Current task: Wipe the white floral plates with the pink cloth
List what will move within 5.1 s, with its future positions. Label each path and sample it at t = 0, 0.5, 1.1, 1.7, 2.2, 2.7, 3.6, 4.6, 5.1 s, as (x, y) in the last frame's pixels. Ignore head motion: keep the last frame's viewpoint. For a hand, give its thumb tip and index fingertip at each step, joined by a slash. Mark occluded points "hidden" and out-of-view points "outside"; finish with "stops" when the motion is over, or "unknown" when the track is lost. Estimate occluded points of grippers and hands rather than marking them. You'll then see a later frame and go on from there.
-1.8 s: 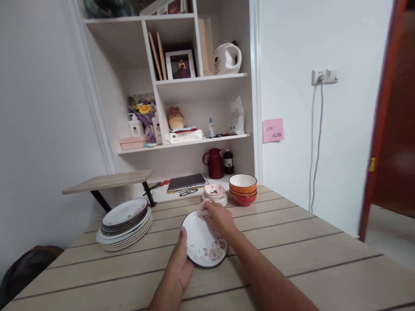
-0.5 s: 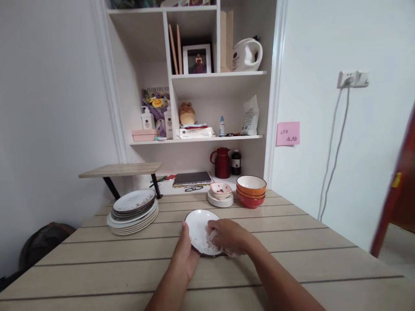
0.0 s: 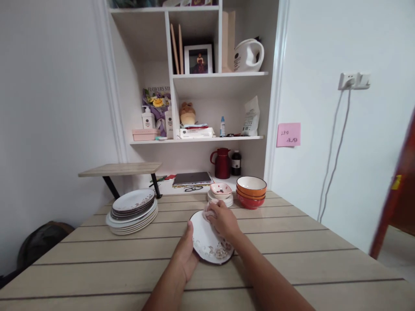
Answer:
pink cloth: (210, 212) (199, 236) (207, 221) (199, 226) (199, 243) (216, 226) (200, 230) stops
right hand: (211, 217)/(209, 211) (198, 237)/(194, 231) (216, 250)/(203, 213) (207, 231)/(199, 222) (208, 244)/(199, 238) (222, 225)/(215, 222) (201, 230)/(195, 225) stops

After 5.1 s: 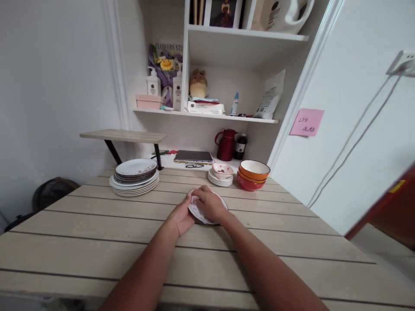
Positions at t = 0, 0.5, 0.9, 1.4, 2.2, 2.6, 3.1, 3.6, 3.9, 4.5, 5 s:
pink cloth: (196, 202) (196, 205) (198, 210) (204, 209) (209, 201) (200, 192) (206, 211) (213, 189) (201, 189) (212, 204) (197, 192)
right hand: (197, 201)/(191, 198) (199, 201)/(191, 196) (200, 201)/(194, 196) (206, 212)/(200, 208) (213, 207)/(208, 203) (202, 193)/(198, 190) (209, 217)/(204, 211) (214, 191)/(215, 188) (202, 188)/(203, 187) (218, 212)/(213, 205) (199, 200)/(196, 194)

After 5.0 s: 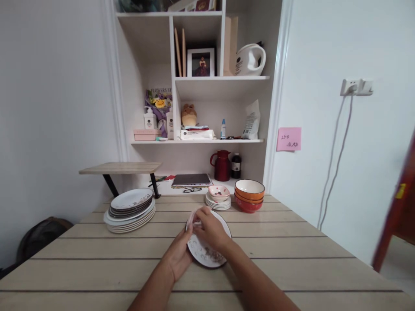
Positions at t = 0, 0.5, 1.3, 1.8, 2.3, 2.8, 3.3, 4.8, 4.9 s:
white floral plate with dark rim: (209, 239) (203, 234) (200, 230) (208, 235) (201, 231) (207, 236) (203, 233) stops
pink cloth: (194, 221) (211, 227) (204, 241) (206, 208) (205, 247) (204, 207) (202, 231) (211, 239) (205, 236)
left hand: (195, 226)/(202, 221) (192, 223)/(195, 219) (185, 220)/(196, 219) (193, 222)/(202, 219) (184, 220)/(199, 219) (196, 224)/(200, 218) (190, 220)/(199, 218) (193, 224)/(196, 218) (193, 223)/(198, 218)
right hand: (197, 230)/(194, 223) (213, 233)/(211, 226) (210, 255)/(204, 243) (208, 214)/(207, 212) (211, 258)/(204, 249) (206, 215)/(204, 211) (211, 251)/(206, 243) (216, 252)/(212, 242) (207, 246)/(205, 239)

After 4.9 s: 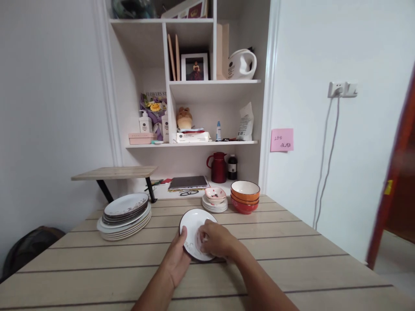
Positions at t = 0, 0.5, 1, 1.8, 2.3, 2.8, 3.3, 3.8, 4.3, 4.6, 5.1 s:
pink cloth: (202, 239) (207, 216) (199, 245) (194, 230) (201, 215) (209, 233) (193, 218) (215, 239) (193, 229) (210, 257) (198, 216)
left hand: (189, 227)/(195, 221) (192, 227)/(198, 221) (185, 223)/(201, 224) (190, 226)/(194, 220) (192, 228)/(198, 221) (181, 225)/(191, 223) (187, 224)/(196, 221) (184, 224)/(192, 221) (189, 224)/(199, 221) (184, 224)/(194, 222) (189, 224)/(196, 219)
right hand: (204, 250)/(202, 242) (204, 219)/(206, 216) (207, 260)/(203, 252) (198, 244)/(194, 236) (200, 222)/(199, 217) (216, 248)/(212, 242) (194, 231)/(191, 223) (218, 235)/(208, 225) (194, 232)/(192, 222) (205, 252)/(202, 237) (200, 224)/(196, 212)

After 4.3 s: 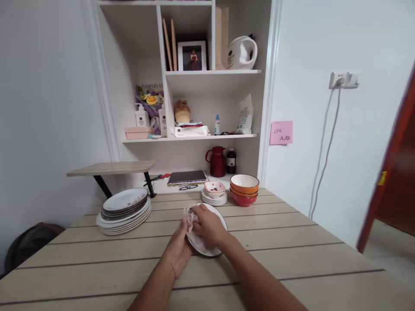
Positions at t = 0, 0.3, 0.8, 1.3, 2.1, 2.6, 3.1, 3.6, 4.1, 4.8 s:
white floral plate with dark rim: (206, 231) (199, 225) (206, 229) (198, 226) (198, 227) (204, 230) (199, 227) (205, 228) (207, 229) (201, 234)
pink cloth: (193, 222) (210, 248) (197, 210) (215, 233) (208, 230) (197, 206) (214, 235) (194, 204) (196, 237) (215, 226)
left hand: (188, 218)/(198, 215) (184, 218)/(193, 216) (189, 218)/(195, 212) (183, 218)/(192, 215) (186, 218)/(190, 215) (192, 221)/(196, 215) (184, 218)/(191, 216) (189, 219)/(195, 216) stops
right hand: (194, 225)/(192, 216) (205, 244)/(201, 230) (199, 217)/(195, 206) (214, 222)/(209, 218) (214, 239)/(208, 235) (198, 216)/(196, 211) (218, 247)/(210, 237) (198, 221)/(195, 213) (205, 252)/(198, 246) (218, 222)/(210, 216)

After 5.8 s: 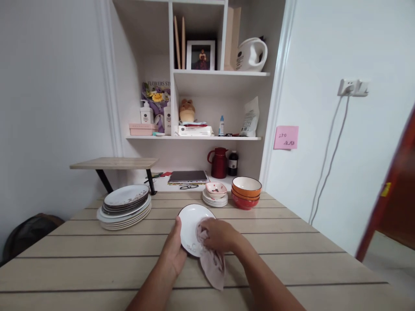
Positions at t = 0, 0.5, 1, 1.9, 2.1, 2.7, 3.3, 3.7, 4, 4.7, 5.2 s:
white floral plate with dark rim: (197, 231) (200, 231) (203, 231) (203, 236) (199, 230) (201, 233) (197, 228) (198, 229) (202, 233) (203, 234) (205, 238)
pink cloth: (210, 255) (209, 230) (195, 239) (202, 231) (210, 240) (205, 219) (193, 223) (193, 242) (199, 214) (198, 226) (199, 220)
left hand: (182, 216)/(193, 216) (187, 216)/(193, 214) (188, 216)/(196, 215) (188, 216)/(198, 216) (185, 215)/(195, 215) (186, 216)/(195, 217) (183, 215)/(192, 215) (185, 216)/(194, 216) (184, 215)/(195, 215) (189, 216)/(198, 216) (192, 218)/(198, 218)
right hand: (208, 243)/(202, 233) (207, 222)/(205, 213) (192, 229)/(188, 216) (199, 219)/(196, 211) (205, 223)/(207, 218) (205, 218)/(206, 207) (190, 241)/(188, 227) (201, 243)/(188, 239) (205, 219)/(198, 214) (203, 223)/(197, 215) (204, 227)/(197, 216)

